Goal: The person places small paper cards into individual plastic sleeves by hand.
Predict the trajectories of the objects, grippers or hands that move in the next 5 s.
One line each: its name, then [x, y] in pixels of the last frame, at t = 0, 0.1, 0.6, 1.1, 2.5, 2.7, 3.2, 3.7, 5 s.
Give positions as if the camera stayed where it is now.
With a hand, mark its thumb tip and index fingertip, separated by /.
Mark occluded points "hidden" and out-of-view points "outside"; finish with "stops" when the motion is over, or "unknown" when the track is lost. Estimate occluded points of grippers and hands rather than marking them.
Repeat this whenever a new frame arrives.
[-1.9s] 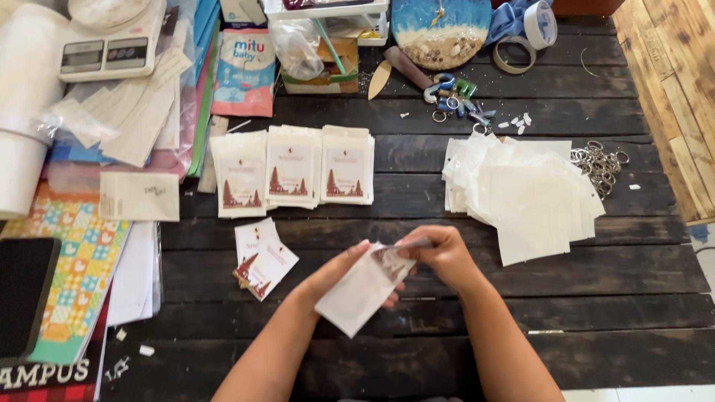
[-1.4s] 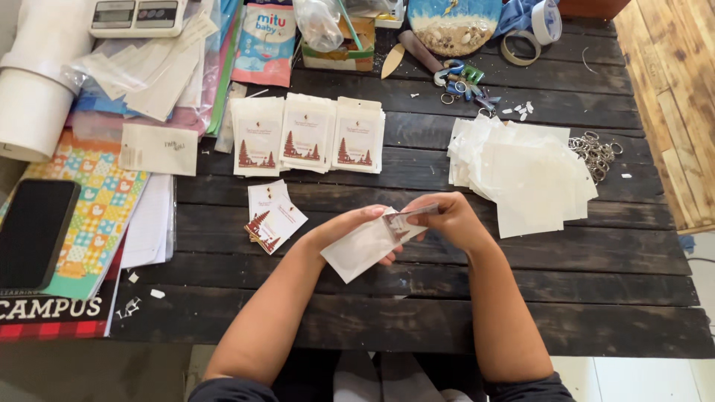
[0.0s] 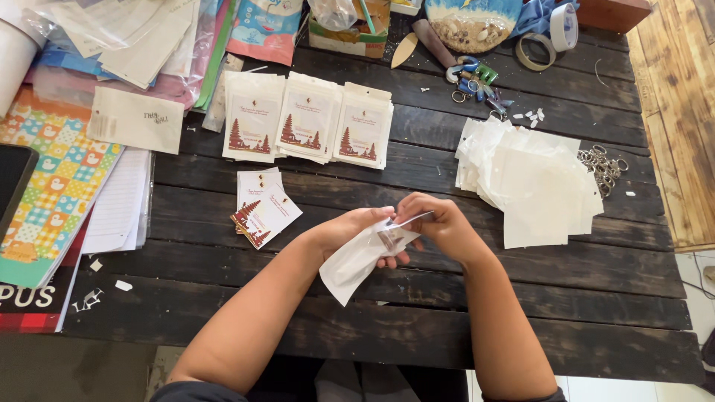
printed paper card: [401, 231] [399, 231] [393, 233] [418, 199] [419, 202] [417, 204] [406, 212] [403, 208] [377, 212]
clear-front white plastic sleeve: [363, 258] [360, 259] [349, 265] [380, 172] [367, 198] [361, 203] [354, 204] [351, 211] [356, 219]
left hand: [396, 208]/[408, 233] [395, 205]/[408, 233] [391, 199]/[409, 231] [402, 229]/[376, 157] [418, 237]/[398, 174] [415, 239]/[400, 179] [408, 233]/[392, 189] [410, 232]/[394, 189] [414, 237]/[397, 189]
right hand: [402, 226]/[401, 226] [399, 225]/[398, 225] [390, 232]/[388, 224] [409, 204]/[411, 190] [413, 201]/[417, 193] [409, 203]/[414, 195] [400, 211]/[405, 204] [399, 208]/[404, 201] [403, 205]/[403, 201]

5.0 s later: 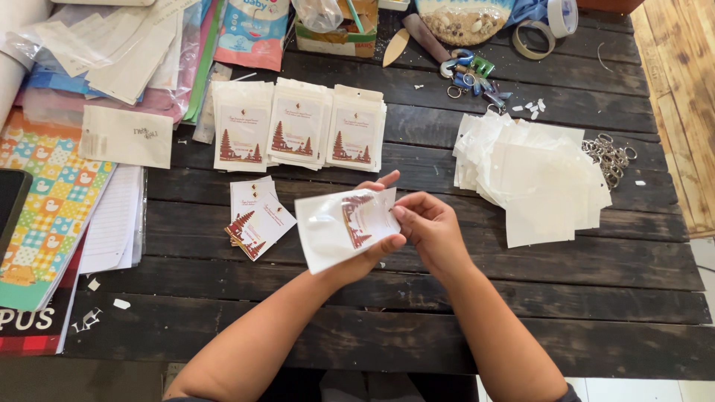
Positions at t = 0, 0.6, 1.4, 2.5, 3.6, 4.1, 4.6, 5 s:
printed paper card: [371, 218] [384, 225] [392, 236] [393, 235] [393, 238] [393, 239] [398, 235] [401, 234]
clear-front white plastic sleeve: [347, 228] [383, 240] [390, 247] [392, 247] [390, 251] stops
left hand: [407, 244]/[389, 195] [414, 241]/[389, 195] [372, 196]/[417, 215] [370, 192]/[417, 214] [374, 195]/[419, 213] [383, 199]/[421, 231] [398, 224]/[423, 213] [396, 234]/[428, 209]
right hand: [399, 209]/[399, 204] [392, 212]/[385, 208] [387, 225]/[398, 204] [390, 217]/[402, 212] [388, 224]/[397, 203] [407, 219]/[410, 207] [416, 219]/[417, 214] [415, 221]/[414, 221]

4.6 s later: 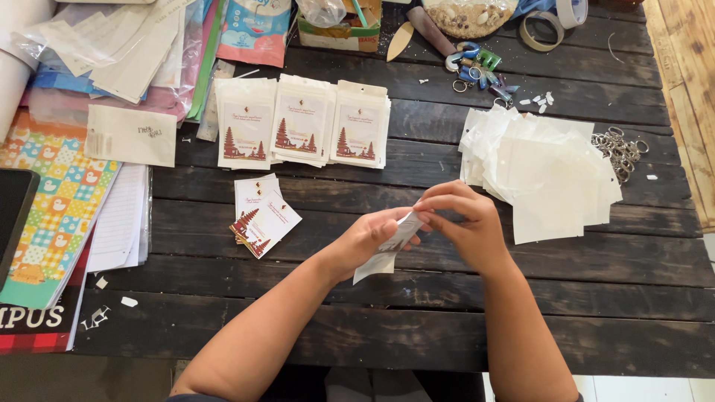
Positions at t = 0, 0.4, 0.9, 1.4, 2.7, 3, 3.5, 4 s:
printed paper card: [399, 232] [402, 232] [402, 232] [391, 236] [388, 247] [387, 244] [397, 259] [396, 259]
clear-front white plastic sleeve: [388, 245] [386, 248] [386, 247] [388, 238] [387, 249] [384, 250] [391, 275] [386, 279]
left hand: [399, 221]/[425, 210] [396, 232]/[429, 206] [389, 243]/[429, 208] [405, 277]/[420, 211] [408, 292]/[426, 224] [406, 289]/[421, 221] [420, 283]/[419, 262] [421, 284]/[421, 265]
right hand: [417, 216]/[418, 210] [416, 218]/[415, 218] [415, 222]/[418, 228] [414, 228]/[410, 226] [404, 242]/[401, 242] [406, 229]/[404, 228] [404, 238]/[404, 242] [399, 246]/[402, 245]

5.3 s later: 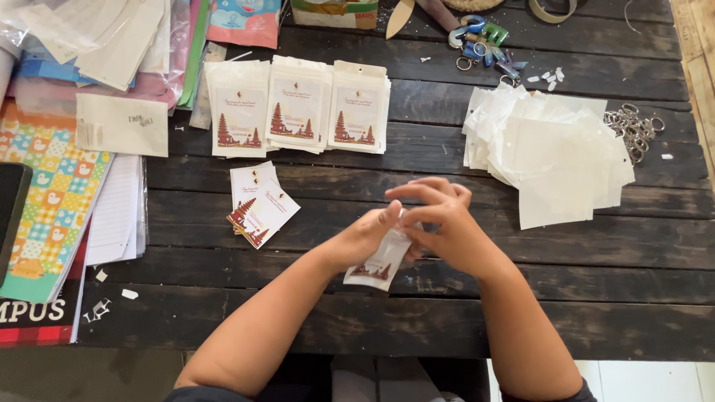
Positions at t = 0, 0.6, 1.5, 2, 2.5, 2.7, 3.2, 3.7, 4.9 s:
printed paper card: [380, 259] [388, 232] [394, 238] [378, 222] [375, 224] [373, 214] [377, 198] [374, 196] [352, 120]
clear-front white plastic sleeve: [381, 256] [389, 223] [396, 229] [379, 215] [376, 216] [373, 207] [378, 192] [372, 188] [352, 112]
left hand: [397, 203]/[419, 240] [399, 198]/[391, 194] [390, 197]/[387, 221] [369, 181]/[371, 195] [355, 173]/[363, 205] [350, 176]/[354, 204] [349, 254]/[345, 217] [346, 301]/[350, 262] [345, 300]/[349, 260]
right hand: [404, 232]/[406, 232] [399, 208]/[407, 186] [408, 188]/[412, 198] [411, 188]/[407, 195] [397, 196]/[394, 195] [395, 204]/[392, 180] [403, 198]/[408, 170] [393, 183]/[397, 159] [360, 201]/[355, 183]

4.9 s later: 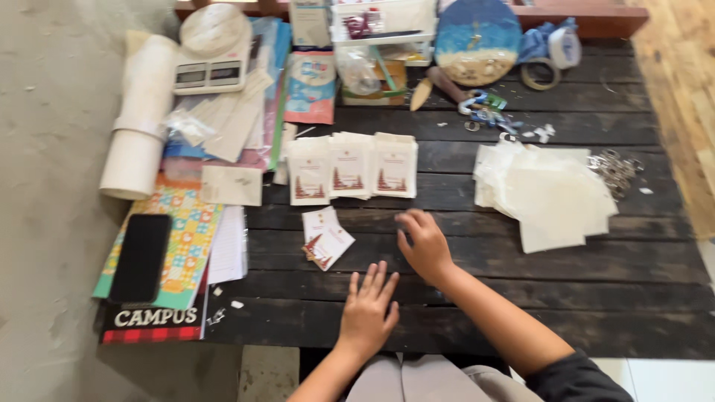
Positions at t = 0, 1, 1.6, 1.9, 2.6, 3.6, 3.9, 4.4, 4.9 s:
clear-front white plastic sleeve: [551, 212] [562, 217] [542, 235] [498, 246] [431, 258] [423, 263] stops
printed paper card: [330, 246] [330, 246] [330, 246] [330, 246] [330, 246] [330, 246] [330, 246] [332, 242] [352, 249]
left hand: [395, 304]/[397, 274] [524, 261]/[544, 238] [514, 252]/[520, 231] [469, 261]/[473, 255] [429, 286]/[424, 281] [317, 266]/[295, 248] [317, 267]/[300, 243] [321, 263]/[308, 245] [313, 260]/[302, 245]
right hand: [403, 230]/[399, 217] [560, 244]/[600, 234] [558, 244]/[570, 242] [516, 252]/[520, 253] [432, 255]/[450, 225] [410, 253]/[418, 240] [336, 255]/[360, 223] [337, 254]/[352, 228] [357, 253]/[363, 238]

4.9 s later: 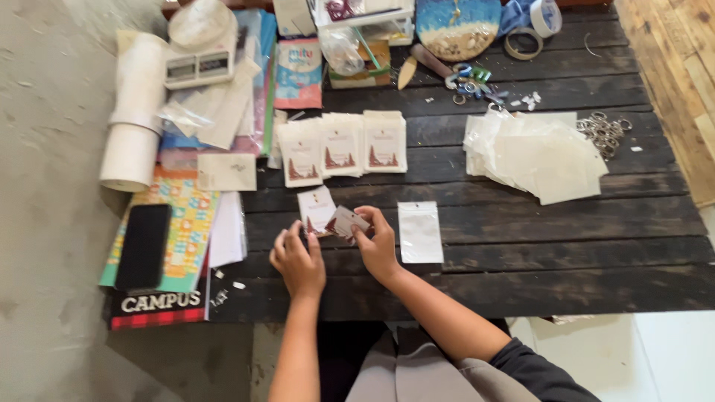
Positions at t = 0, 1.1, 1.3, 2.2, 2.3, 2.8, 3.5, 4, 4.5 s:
printed paper card: [347, 222] [456, 222] [462, 221] [471, 223] stops
left hand: [311, 236]/[299, 222] [425, 225]/[401, 201] [417, 228]/[405, 210] [395, 226]/[391, 205] [395, 227]/[389, 204] [386, 222]/[376, 203] [398, 218]/[403, 216] [394, 203]/[418, 200] [407, 203]/[429, 196]
right hand: [353, 225]/[357, 210] [464, 216]/[463, 198] [469, 216]/[467, 196] [422, 216]/[414, 200] [419, 216]/[416, 203] [414, 212]/[415, 206] [412, 214]/[414, 215] [424, 208]/[419, 208] [425, 207]/[422, 206]

